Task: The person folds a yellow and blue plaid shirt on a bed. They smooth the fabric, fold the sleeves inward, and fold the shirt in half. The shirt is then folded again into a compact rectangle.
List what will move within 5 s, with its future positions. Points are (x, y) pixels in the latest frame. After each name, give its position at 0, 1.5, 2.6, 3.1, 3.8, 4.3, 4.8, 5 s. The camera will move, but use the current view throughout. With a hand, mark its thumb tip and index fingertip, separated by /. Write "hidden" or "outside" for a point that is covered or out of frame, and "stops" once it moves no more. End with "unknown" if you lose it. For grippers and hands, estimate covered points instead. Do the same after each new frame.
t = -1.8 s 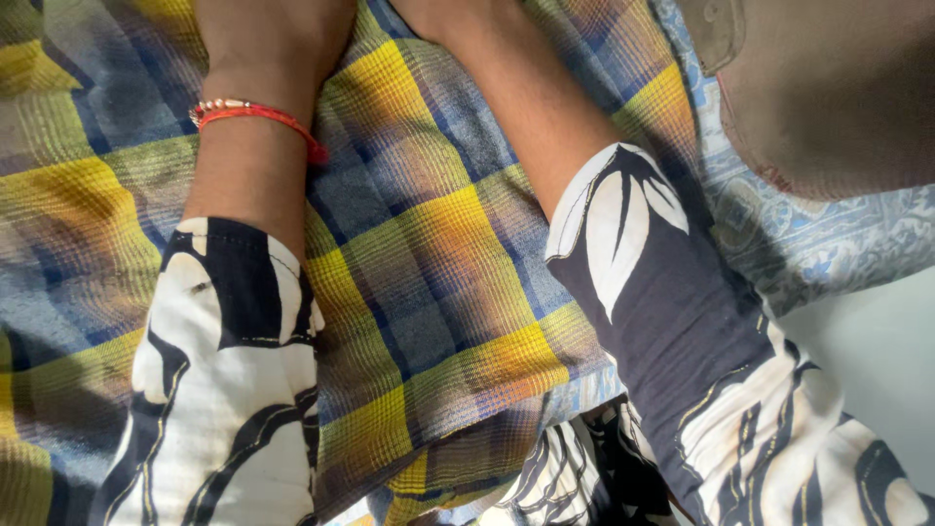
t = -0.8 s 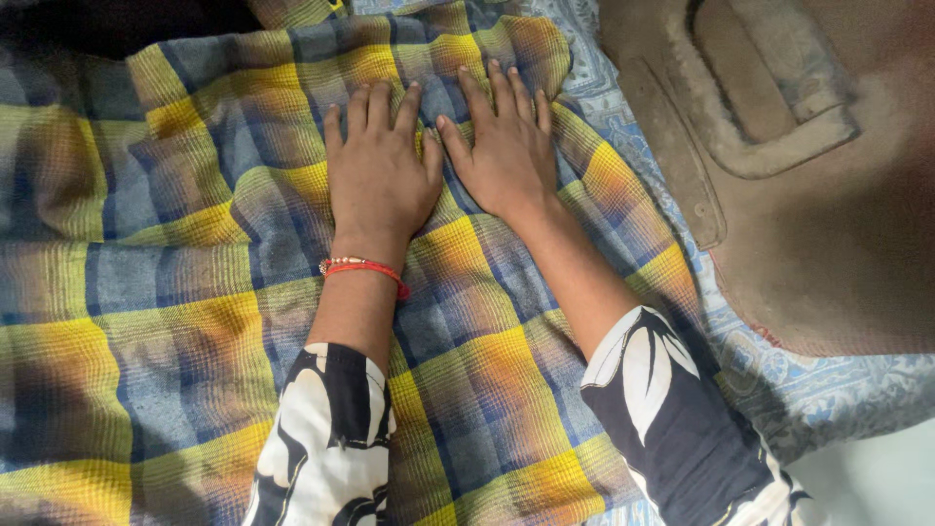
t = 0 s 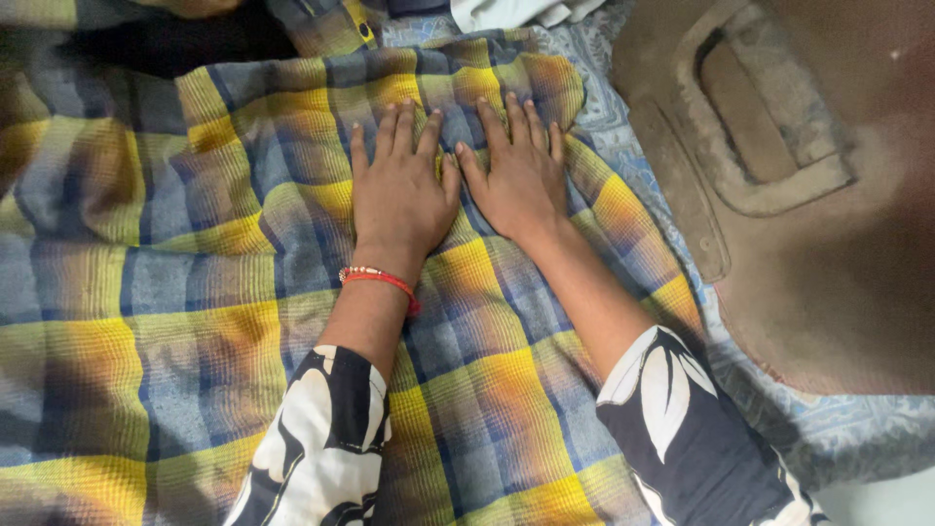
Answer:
yellow and blue plaid shirt: (263, 321) (255, 258) (250, 228) (244, 204) (235, 245) (237, 290) (239, 282) (239, 291)
left hand: (450, 158)/(432, 111) (425, 52)/(409, 21) (448, 37)/(445, 26) (448, 55)/(449, 21) (444, 88)/(422, 34) (445, 126)/(422, 73) (426, 200)/(393, 141) (426, 213)/(395, 152)
right hand: (461, 149)/(487, 99) (528, 8)/outside (509, 6)/outside (482, 41)/(503, 11) (488, 34)/(501, 16) (486, 85)/(515, 40) (510, 178)/(535, 122) (512, 184)/(535, 129)

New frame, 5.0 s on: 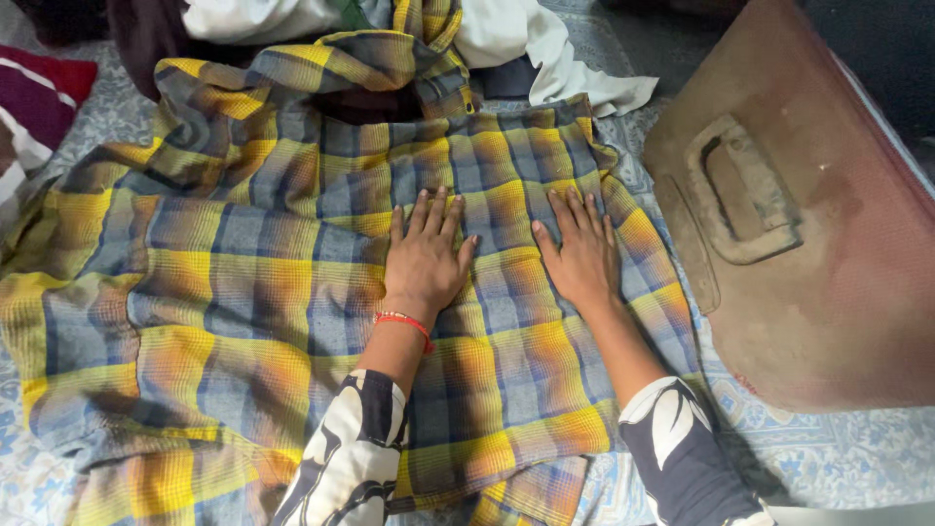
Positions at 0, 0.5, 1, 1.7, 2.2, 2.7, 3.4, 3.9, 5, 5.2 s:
yellow and blue plaid shirt: (336, 278) (337, 269) (331, 271) (323, 286) (332, 274) (342, 256) (375, 292) stops
left hand: (474, 237)/(457, 195) (475, 232)/(457, 190) (471, 233)/(455, 190) (467, 241)/(453, 200) (467, 234)/(453, 190) (464, 232)/(457, 186) (527, 495)/(527, 406) (449, 472)/(472, 429) (567, 377)/(550, 313) (564, 376)/(547, 313)
right hand: (537, 225)/(557, 189) (550, 210)/(567, 183) (593, 205)/(611, 189) (614, 192)/(634, 181) (560, 229)/(601, 190) (557, 235)/(586, 203) (630, 450)/(622, 351) (744, 400)/(722, 385) (705, 312)/(710, 291) (718, 328)/(706, 313)

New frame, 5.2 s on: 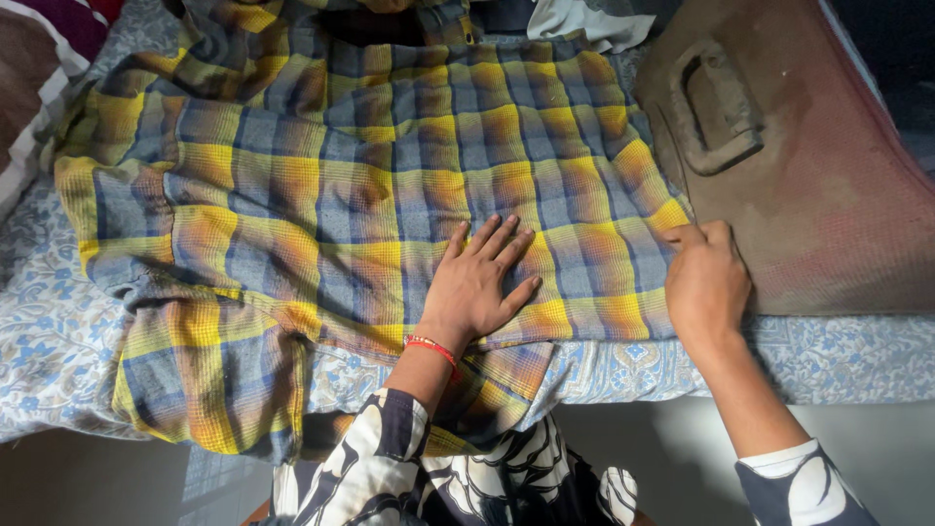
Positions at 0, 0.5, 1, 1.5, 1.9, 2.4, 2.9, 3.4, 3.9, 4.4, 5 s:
yellow and blue plaid shirt: (373, 193) (370, 191) (366, 198) (375, 196) (382, 200) (365, 214) (358, 218) (333, 206) (347, 220) (358, 201) (345, 188)
left hand: (536, 280)/(525, 227) (535, 279)/(525, 229) (536, 281)/(526, 230) (538, 284)/(527, 232) (437, 278)/(422, 223) (180, 276)/(153, 233) (192, 301)/(88, 291) (126, 230)/(44, 222) (240, 103)/(234, 98) (287, 104)/(236, 64) (331, 175)/(304, 134)
right hand: (680, 246)/(670, 233) (590, 208)/(620, 175) (580, 213)/(618, 174) (560, 230)/(593, 185) (552, 239)/(581, 190) (400, 286)/(411, 277) (298, 363)/(268, 328) (246, 335)/(245, 309) (252, 85)/(244, 44) (253, 38)/outside (339, 187)/(350, 136)

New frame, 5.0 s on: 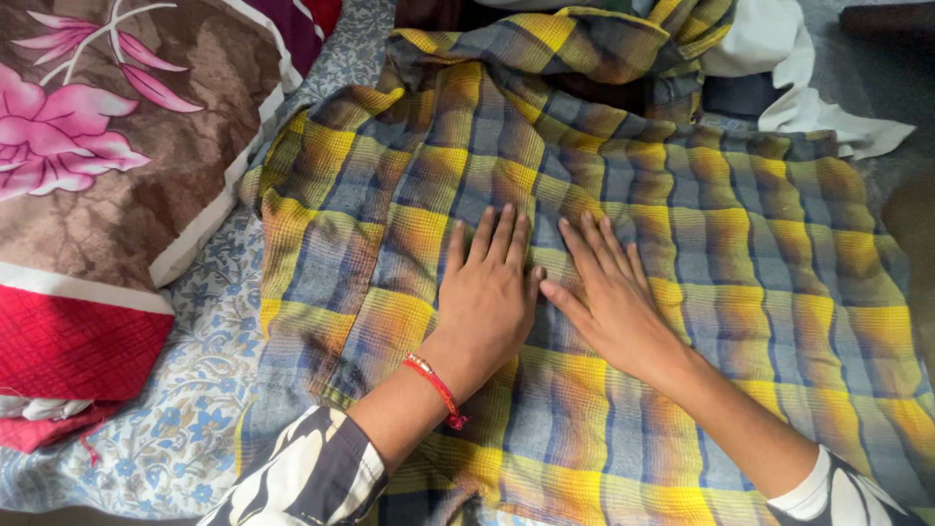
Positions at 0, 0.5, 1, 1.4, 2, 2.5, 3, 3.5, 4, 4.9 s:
yellow and blue plaid shirt: (548, 278) (567, 305) (577, 312) (580, 313) (591, 314) (592, 320) (611, 334) (607, 335) (603, 310) (553, 237)
left hand: (535, 260)/(514, 205) (555, 283)/(528, 217) (598, 361)/(590, 292) (600, 366)/(590, 294) (611, 375)/(602, 303) (616, 380)/(606, 304) outside outside (605, 452)/(611, 426) (572, 303)/(579, 282)
right hand: (546, 280)/(565, 216) (606, 291)/(629, 229) (723, 361)/(758, 303) (795, 402)/(838, 348) (787, 372)/(828, 322) (812, 420)/(833, 362) outside outside outside (855, 338)/(885, 343)

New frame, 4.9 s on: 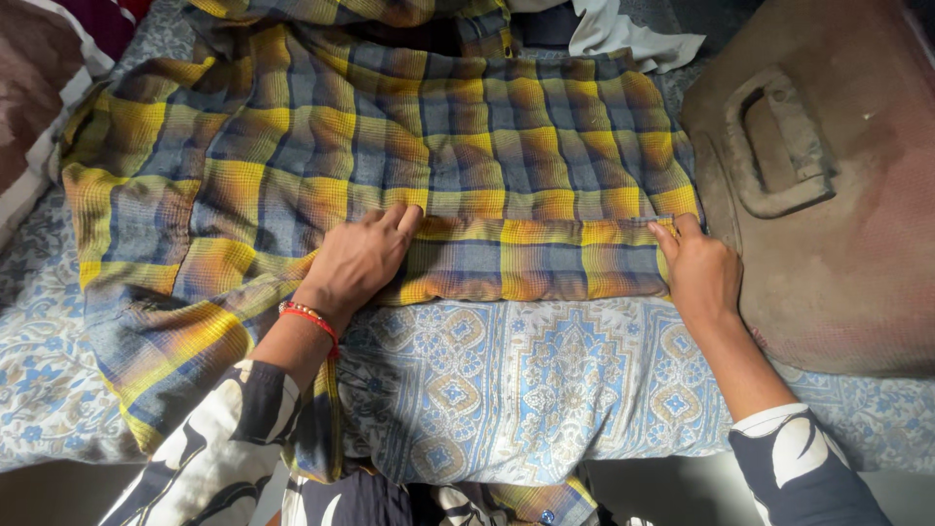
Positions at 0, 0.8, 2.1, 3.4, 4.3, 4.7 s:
yellow and blue plaid shirt: (380, 175) (382, 191) (375, 191) (278, 204) (345, 196) (339, 199)
left hand: (402, 231)/(406, 212) (480, 324)/(492, 273) (416, 329)/(437, 271) (219, 250)/(243, 230) (148, 201)/(144, 195) (147, 227)/(112, 202)
right hand: (653, 227)/(677, 228) (625, 316)/(619, 261) (609, 312)/(574, 271) (337, 309)/(322, 309) (377, 314)/(403, 284) (453, 118)/(465, 66)

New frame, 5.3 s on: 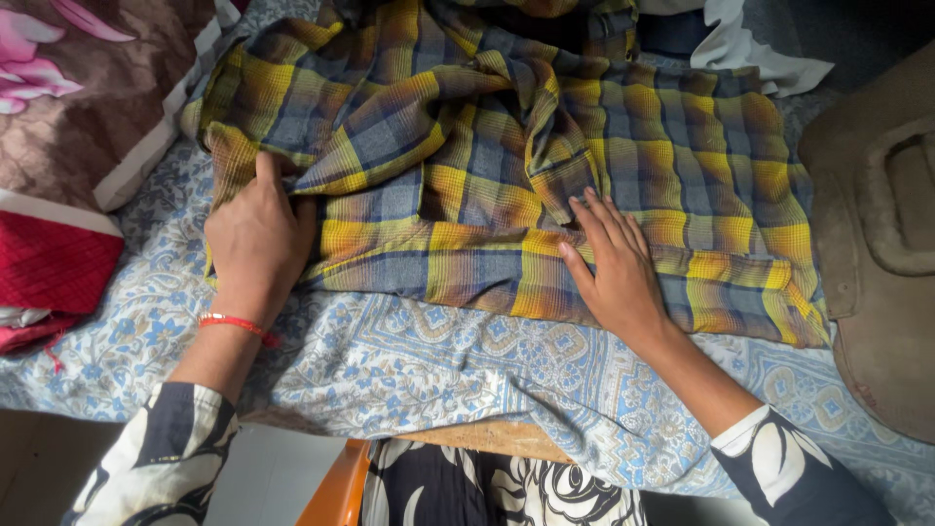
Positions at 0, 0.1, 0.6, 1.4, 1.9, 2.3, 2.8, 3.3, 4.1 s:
left hand: (309, 196)/(284, 171) (312, 195)/(286, 171) (303, 192)/(284, 170) (247, 188)/(243, 195) (267, 218)/(229, 189) (252, 256)/(231, 189) (231, 200)/(213, 164) (232, 197)/(181, 144) (294, 213)/(281, 157)
right hand: (564, 246)/(578, 200) (564, 244)/(578, 199) (564, 238)/(577, 195) (649, 181)/(656, 153) (400, 210)/(410, 178) (414, 187)/(408, 167) (411, 204)/(407, 180) (366, 168)/(354, 124) (404, 159)/(414, 90)

